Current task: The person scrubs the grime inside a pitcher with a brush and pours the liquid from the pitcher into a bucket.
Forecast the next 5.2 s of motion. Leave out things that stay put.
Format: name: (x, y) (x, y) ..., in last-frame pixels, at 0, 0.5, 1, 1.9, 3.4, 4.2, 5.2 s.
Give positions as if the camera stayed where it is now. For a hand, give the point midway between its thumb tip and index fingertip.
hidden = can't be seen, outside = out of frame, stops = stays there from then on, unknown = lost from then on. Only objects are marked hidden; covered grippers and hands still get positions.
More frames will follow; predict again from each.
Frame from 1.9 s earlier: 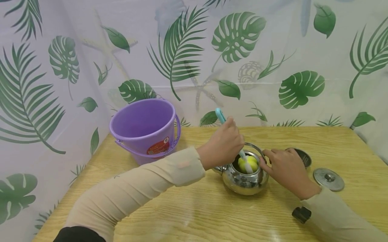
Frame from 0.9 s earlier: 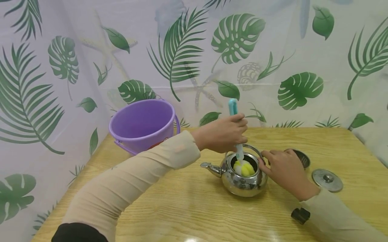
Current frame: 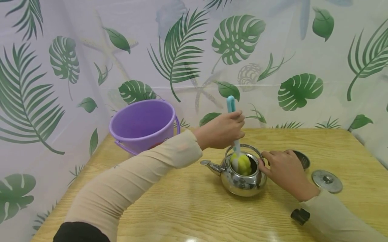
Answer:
yellow sponge brush with blue handle: (236, 143) (240, 144) (241, 146) (239, 149) (239, 146) (240, 148) (242, 151)

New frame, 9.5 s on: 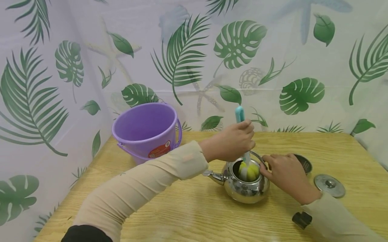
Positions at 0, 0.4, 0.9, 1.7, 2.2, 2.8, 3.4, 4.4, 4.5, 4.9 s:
yellow sponge brush with blue handle: (246, 152) (242, 152) (238, 151) (238, 149) (241, 150) (239, 152) (237, 150) (240, 147) (241, 148) (245, 151)
left hand: (246, 144) (243, 150) (240, 150) (239, 146) (241, 146) (241, 149) (239, 146) (241, 143) (242, 142) (245, 146)

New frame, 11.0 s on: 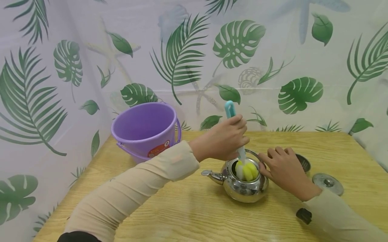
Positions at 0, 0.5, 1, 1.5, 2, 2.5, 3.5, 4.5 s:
yellow sponge brush with blue handle: (240, 148) (233, 140) (225, 141) (216, 142) (208, 145) (204, 147) (201, 151) (200, 139)
left hand: (241, 143) (235, 137) (226, 139) (219, 140) (209, 143) (205, 146) (199, 149) (200, 141)

